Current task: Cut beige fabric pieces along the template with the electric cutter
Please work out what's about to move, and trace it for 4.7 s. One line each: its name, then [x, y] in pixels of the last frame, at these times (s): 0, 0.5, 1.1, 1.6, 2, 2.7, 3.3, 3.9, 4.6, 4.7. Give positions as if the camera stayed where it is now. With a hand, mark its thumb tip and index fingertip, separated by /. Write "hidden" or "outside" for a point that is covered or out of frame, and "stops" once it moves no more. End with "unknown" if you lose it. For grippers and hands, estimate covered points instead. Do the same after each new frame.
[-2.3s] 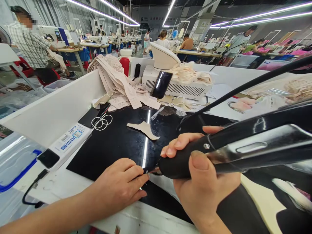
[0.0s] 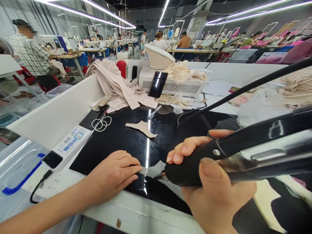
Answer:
black electric cutter: [246, 155] [274, 174] [259, 174] [249, 159] [245, 148] [254, 150] [304, 163] [264, 135] [251, 133] [259, 136]
sheer beige fabric piece: [158, 172] [164, 175] [164, 174] [160, 174] [162, 184] [163, 181] [165, 184] [164, 177] stops
left hand: [137, 175]/[143, 171] [137, 176]/[144, 171] [136, 175]/[144, 170] [136, 174]/[145, 173] [142, 179]/[152, 177] [138, 176]/[148, 176] [149, 195]/[162, 178] [149, 192]/[163, 169] [150, 195]/[162, 167] [149, 196]/[163, 168]
right hand: [198, 151]/[212, 132] [225, 163]/[242, 143] [218, 160]/[238, 143] [210, 150]/[225, 132] [189, 149]/[204, 130] [202, 148]/[215, 129] [235, 166]/[243, 141] [207, 139]/[218, 124] [194, 137]/[210, 125] [199, 143]/[211, 127]

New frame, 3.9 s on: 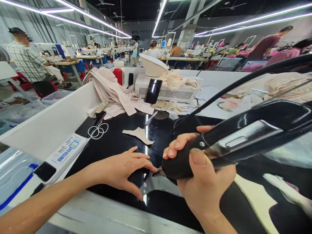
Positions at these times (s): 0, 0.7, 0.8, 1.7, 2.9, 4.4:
black electric cutter: [234, 140] [224, 138] [230, 141] [224, 153] [278, 177] [246, 145]
sheer beige fabric piece: [158, 182] [159, 182] [159, 183] [150, 188] [155, 174] [156, 175]
left hand: [144, 198]/[157, 173] [144, 202]/[157, 172] [143, 202]/[157, 173] [142, 202]/[158, 174] [160, 192]/[162, 174] [158, 204]/[164, 170]
right hand: [190, 144]/[200, 129] [180, 142]/[194, 131] [183, 148]/[194, 132] [175, 162]/[183, 142] [213, 180]/[219, 154] [201, 149]/[213, 134]

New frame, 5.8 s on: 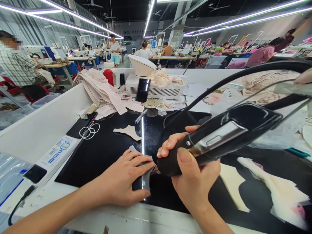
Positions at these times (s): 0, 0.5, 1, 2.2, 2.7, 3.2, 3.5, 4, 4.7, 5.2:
black electric cutter: [214, 138] [223, 149] [227, 159] [238, 145] [221, 153] [225, 145] [224, 143] [217, 151] [208, 171] [251, 149]
sheer beige fabric piece: [147, 170] [147, 170] [146, 171] [154, 180] [151, 178] [154, 174] [153, 174] [152, 175] [149, 178] [154, 177]
left hand: [148, 196]/[157, 167] [148, 196]/[158, 166] [147, 197]/[159, 170] [147, 187]/[154, 184] [145, 188]/[155, 182] [144, 192]/[155, 186] [140, 199]/[154, 184] [138, 200]/[155, 185] [137, 200]/[152, 188] [145, 198]/[152, 185]
right hand: [176, 145]/[189, 131] [180, 157]/[190, 137] [187, 166]/[195, 143] [201, 146]/[210, 131] [181, 161]/[190, 139] [185, 150]/[196, 134] [185, 148]/[196, 133] [180, 159]/[190, 138] [175, 181]/[184, 149] [205, 146]/[218, 132]

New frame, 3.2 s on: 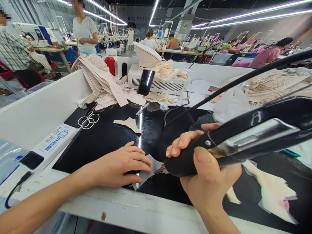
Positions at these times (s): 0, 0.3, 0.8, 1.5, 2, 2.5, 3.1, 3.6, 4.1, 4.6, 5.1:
black electric cutter: [239, 140] [238, 138] [233, 146] [226, 165] [262, 144] [251, 138] [261, 136] [243, 130] [232, 127] [238, 126] [246, 119]
sheer beige fabric piece: [153, 166] [151, 166] [150, 167] [147, 169] [153, 168] [153, 168] [152, 167] [148, 168] [148, 168] [149, 168] [150, 164]
left hand: [142, 181]/[153, 177] [137, 188]/[152, 175] [136, 189]/[153, 176] [135, 189]/[150, 178] [143, 188]/[151, 176] [145, 188]/[160, 171] [145, 188]/[160, 168] [154, 179]/[166, 159] [155, 181]/[166, 159] [155, 181]/[168, 159] [143, 161]/[143, 156]
right hand: [193, 144]/[204, 128] [193, 141]/[205, 127] [187, 152]/[199, 132] [184, 174]/[193, 142] [216, 140]/[230, 127] [204, 143]/[217, 129] [216, 138]/[232, 126] [210, 131]/[224, 122] [202, 129]/[215, 121] [207, 126]/[219, 119] [219, 127]/[220, 123]

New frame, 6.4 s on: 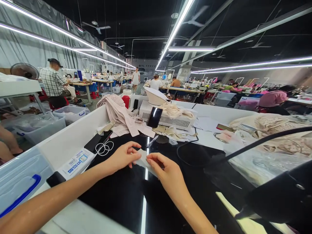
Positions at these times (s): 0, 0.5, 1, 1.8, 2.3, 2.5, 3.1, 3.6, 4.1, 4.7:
sheer beige fabric piece: [145, 161] [144, 156] [141, 155] stops
sheer beige fabric piece: hidden hidden hidden outside outside outside outside [311, 217] outside [173, 218]
left hand: [143, 155]/[142, 149] [140, 151]/[144, 146] [137, 151]/[140, 147] [168, 205]/[174, 209] outside outside outside outside [220, 230]/outside [172, 201]/[169, 203]
right hand: [149, 158]/[145, 160] [147, 154]/[145, 156] [145, 156]/[143, 157] outside outside outside outside outside outside [191, 219]/[180, 210]

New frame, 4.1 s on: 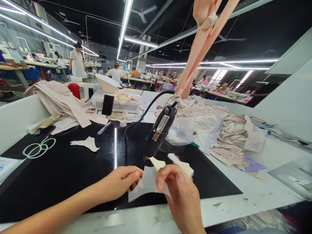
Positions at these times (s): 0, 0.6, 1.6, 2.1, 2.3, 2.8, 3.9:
sheer beige fabric piece: [149, 181] [112, 180] [93, 195] [89, 190] [94, 179] [101, 178] [100, 177]
left hand: [142, 172]/[144, 185] [111, 168]/[111, 170] [96, 175]/[95, 178] [95, 170]/[93, 178] [93, 174]/[96, 175] [89, 186]/[99, 182] [82, 167]/[90, 167]
right hand: [176, 169]/[162, 181] [122, 174]/[120, 172] [105, 181]/[103, 190] [101, 180]/[102, 187] [106, 176]/[103, 183] [152, 177]/[149, 178] unknown

